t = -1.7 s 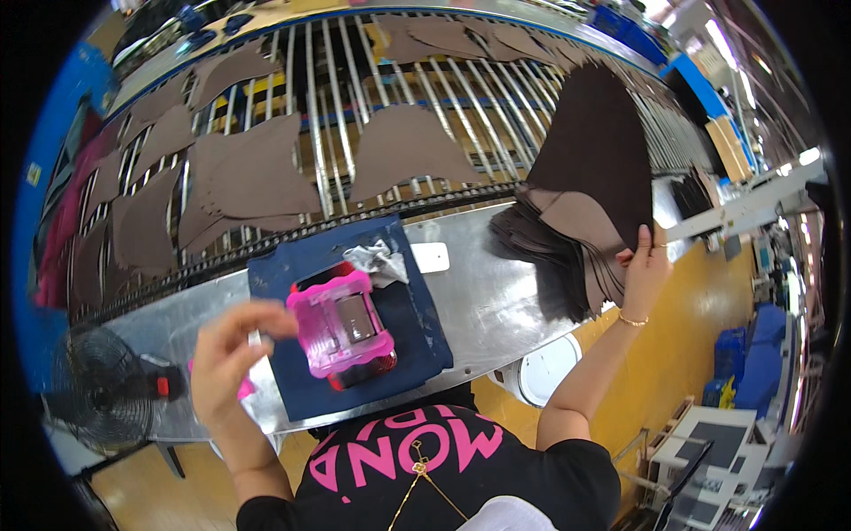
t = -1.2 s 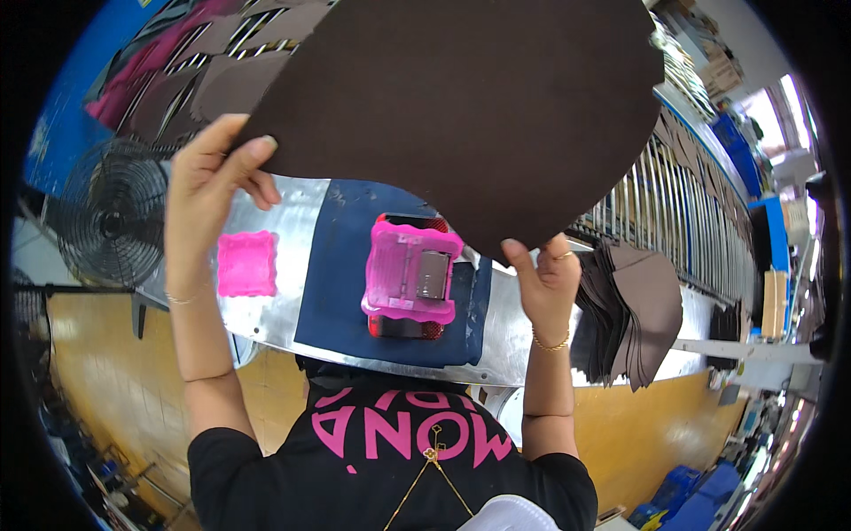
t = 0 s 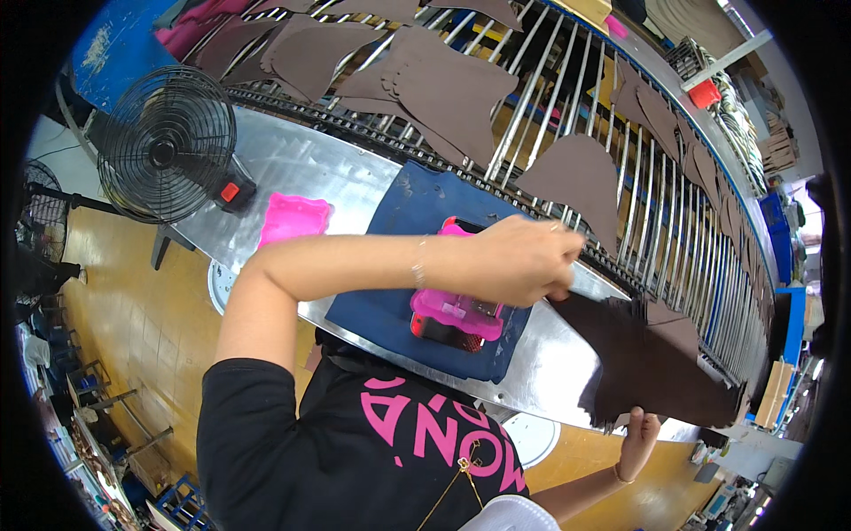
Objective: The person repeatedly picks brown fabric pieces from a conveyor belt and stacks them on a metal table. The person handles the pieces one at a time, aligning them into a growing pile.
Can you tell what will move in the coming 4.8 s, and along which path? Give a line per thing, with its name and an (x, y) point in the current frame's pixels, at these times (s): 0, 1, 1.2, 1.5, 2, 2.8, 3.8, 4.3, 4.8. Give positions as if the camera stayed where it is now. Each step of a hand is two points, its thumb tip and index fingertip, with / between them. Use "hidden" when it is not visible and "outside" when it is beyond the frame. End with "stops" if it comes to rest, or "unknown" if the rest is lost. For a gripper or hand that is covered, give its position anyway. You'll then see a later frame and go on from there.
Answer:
brown fabric piece: (645, 365) (553, 152) stops
brown fabric piece: (675, 329) (675, 329) (675, 329) (675, 329) (678, 366) (686, 358) (516, 160) (637, 400) (650, 203)
left hand: (556, 292)/(552, 289) (359, 120)/(353, 81) (374, 123)/(374, 86) (423, 132)/(428, 92) (400, 152)/(404, 109) (443, 177)/(453, 129) (302, 186)/(303, 179) (502, 312)/(518, 305) (623, 153)/(619, 150)
right hand: (638, 407)/(635, 406) (610, 202)/(614, 206) (675, 312)/(678, 315) (646, 408)/(658, 419) (647, 410)/(656, 418) (686, 408)/(693, 404) (521, 302)/(525, 299) (641, 411)/(642, 404) (681, 403)/(691, 403)

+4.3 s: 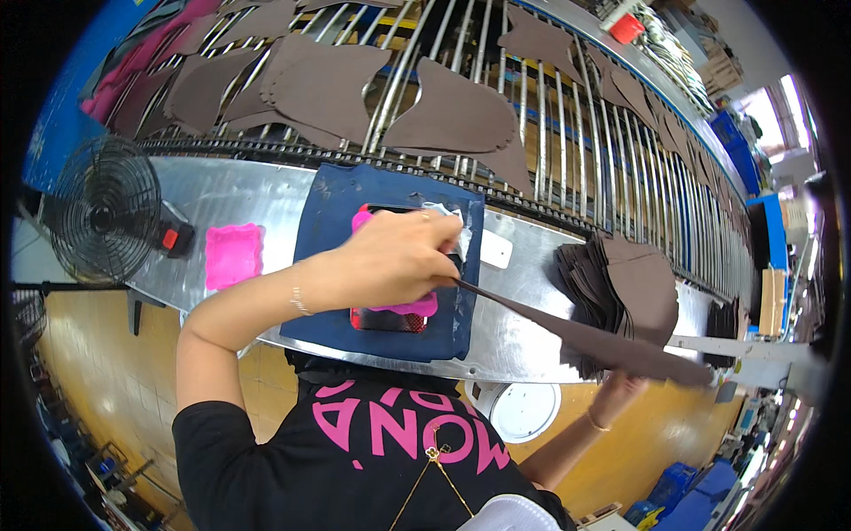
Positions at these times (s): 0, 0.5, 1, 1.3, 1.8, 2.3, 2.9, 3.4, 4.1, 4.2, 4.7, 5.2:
brown fabric piece: (605, 345) (574, 141) (490, 118) (480, 120) hidden hidden (468, 115) hidden hidden hidden hidden hidden
brown fabric piece: (645, 285) (645, 285) (648, 298) (681, 286) (515, 101) (394, 138) (548, 337) (554, 152) (447, 101) stops
brown fabric piece: hidden hidden hidden hidden (648, 299) (648, 299) (648, 299) (648, 299) (648, 299) (648, 299) (642, 296) (692, 243)
left hand: (437, 286)/(450, 275) (527, 97)/(526, 96) (453, 113)/(455, 106) (438, 112)/(419, 110) (293, 129)/(306, 108) (221, 222)/(222, 219) (441, 282)/(448, 276) (609, 65)/(625, 59) (343, 97)/(358, 36) (337, 104)/(354, 46) (410, 151)/(436, 98) (456, 194)/(474, 123)
right hand: (626, 355)/(626, 348) (671, 337)/(682, 335) (646, 360)/(657, 363) (685, 359)/(689, 356) (540, 251)/(561, 232) (454, 263)/(457, 258) (575, 354)/(575, 350) (586, 216)/(590, 213) (496, 125)/(500, 137) (539, 162)/(541, 171) (638, 350)/(654, 355) (690, 337)/(701, 322)

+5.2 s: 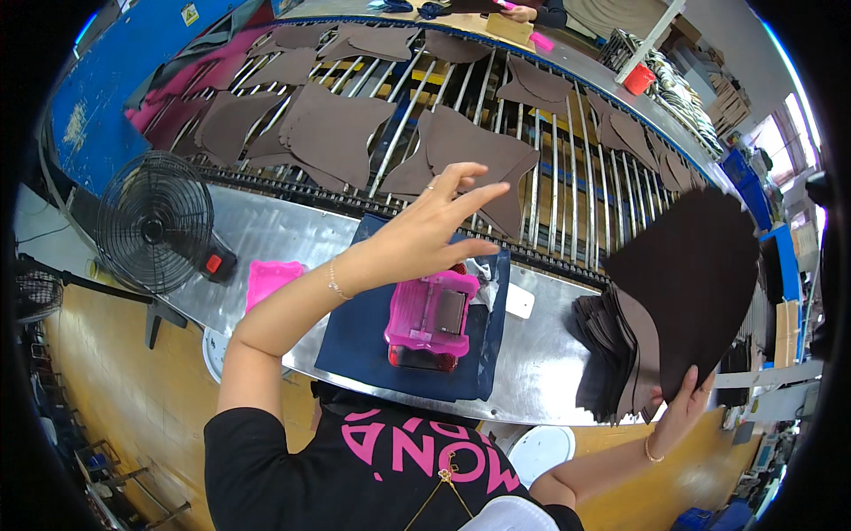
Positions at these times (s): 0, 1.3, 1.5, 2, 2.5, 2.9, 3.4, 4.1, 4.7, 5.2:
brown fabric piece: (691, 281) (554, 338) (621, 341) (467, 56) (382, 50) (379, 70) (367, 68) stops
brown fabric piece: (641, 339) (641, 339) (641, 339) (641, 339) (641, 339) (641, 339) (641, 339) (641, 339) (660, 341) (566, 166)
left hand: (490, 248)/(506, 187) (407, 298)/(412, 290) (475, 324)/(473, 315) (351, 237)/(350, 204) (343, 257)/(350, 227) (357, 265)/(359, 245) (339, 241)/(343, 226) (325, 247)/(330, 237) (338, 250)/(344, 242) (430, 205)/(432, 175)
right hand: (695, 369)/(706, 354) (554, 366)/(562, 357) (633, 390)/(631, 389) (572, 134)/(572, 123) (427, 71)/(428, 67) (423, 82)/(428, 80) (485, 116)/(488, 109) (641, 368)/(647, 387) (662, 383)/(682, 378) (616, 294)/(631, 273)

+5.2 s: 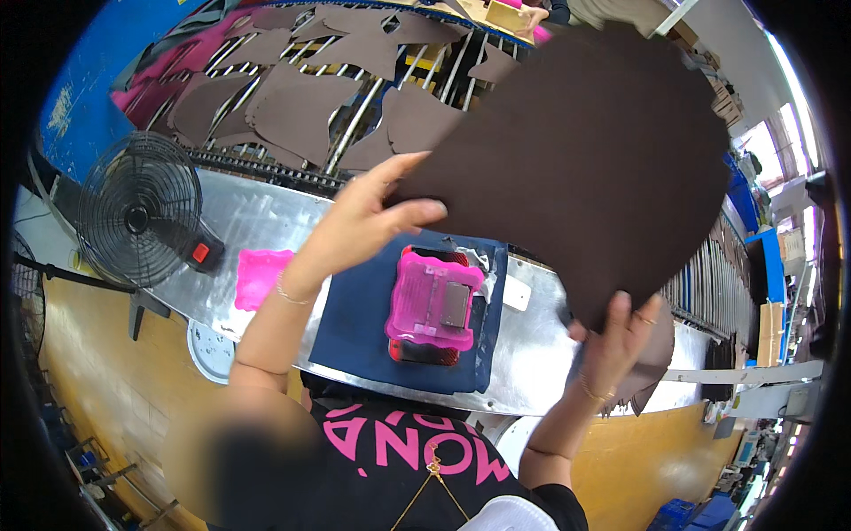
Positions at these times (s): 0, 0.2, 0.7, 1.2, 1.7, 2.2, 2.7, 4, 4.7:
brown fabric piece: (585, 166) (491, 151) (436, 223) (582, 343) (560, 192) (536, 196) stops
brown fabric piece: (654, 352) (654, 352) (654, 352) (654, 352) (654, 352) (654, 352) (698, 334) (458, 229) (618, 317)
left hand: (434, 198)/(435, 165) (314, 179)/(317, 169) (293, 251)/(291, 256) (469, 313)/(473, 302) (395, 232)/(398, 204) (366, 229)/(374, 202) (387, 231)/(398, 206) (301, 251)/(302, 247) (515, 258)/(519, 253)
right hand: (618, 294)/(631, 272) (508, 278)/(523, 257) (493, 318)/(496, 302) (617, 372)/(615, 366) (601, 235)/(603, 230) (657, 333)/(667, 339) (646, 376)/(653, 382) (507, 319)/(506, 312) (641, 353)/(646, 343)

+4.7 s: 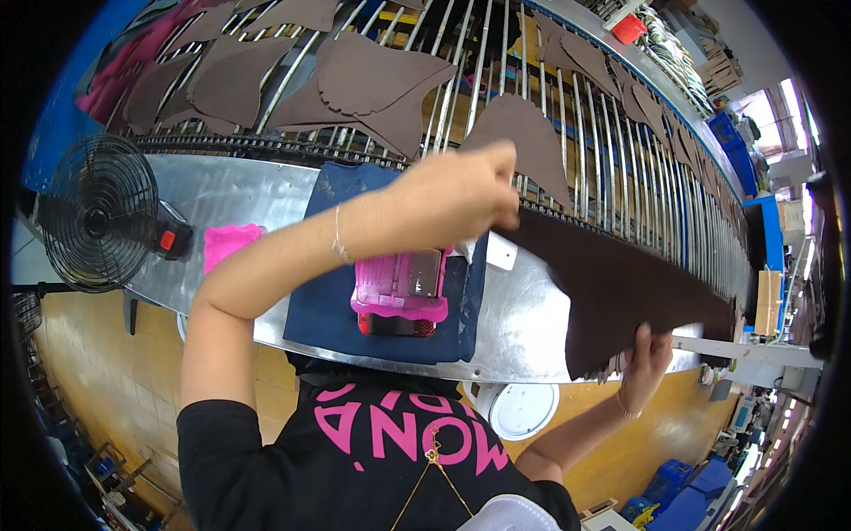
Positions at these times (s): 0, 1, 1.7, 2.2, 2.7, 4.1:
brown fabric piece: (618, 285) (485, 130) stops
brown fabric piece: (645, 295) (645, 295) (639, 291) (674, 208) (406, 105) (610, 174)
left hand: (498, 216)/(502, 209) (320, 146)/(322, 117) (336, 157)/(342, 129) (414, 174)/(419, 124) (170, 183)/(174, 162) (601, 48)/(613, 39)
right hand: (642, 323)/(647, 312) (645, 271)/(641, 273) (628, 346)/(637, 354) (687, 316)/(690, 315) (439, 253)/(455, 234) (640, 238)/(631, 244)

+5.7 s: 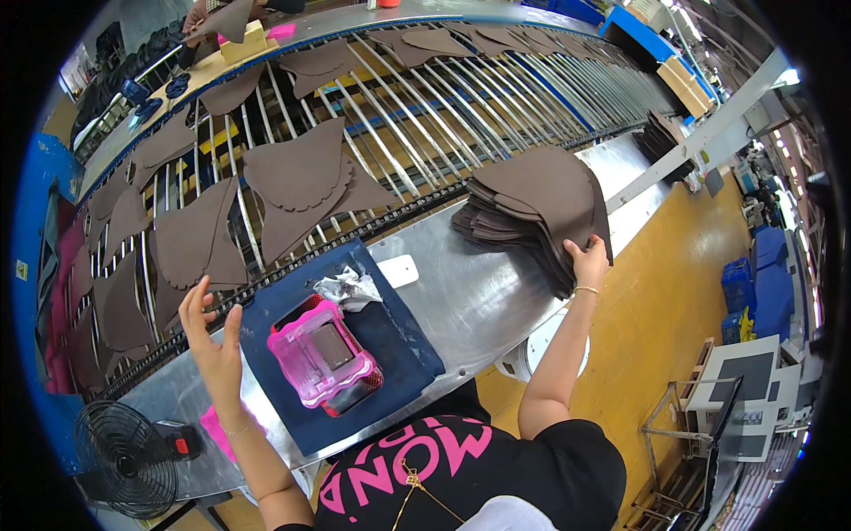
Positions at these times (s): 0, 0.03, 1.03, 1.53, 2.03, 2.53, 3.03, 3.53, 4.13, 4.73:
brown fabric piece: (548, 192) (546, 192) (189, 296) (347, 304) (481, 222) (215, 199) (208, 223) (308, 160) (299, 181) (299, 181)
left hand: (236, 307)/(209, 279) (233, 310)/(205, 283) (141, 402)/(134, 390) (251, 374)/(248, 367) (354, 295)/(347, 289) (196, 318)/(188, 317) (155, 171)/(154, 167) (212, 194)/(200, 146) (204, 259)/(183, 221) (218, 256)/(203, 218)
right hand: (570, 240)/(592, 238) (570, 241)/(591, 238) (321, 327)/(321, 315) (435, 301)/(431, 291) (554, 234)/(555, 240) (338, 193)/(345, 194) (253, 186)/(249, 136) (314, 199)/(317, 192) (311, 193)/(308, 208) (591, 227)/(609, 228)

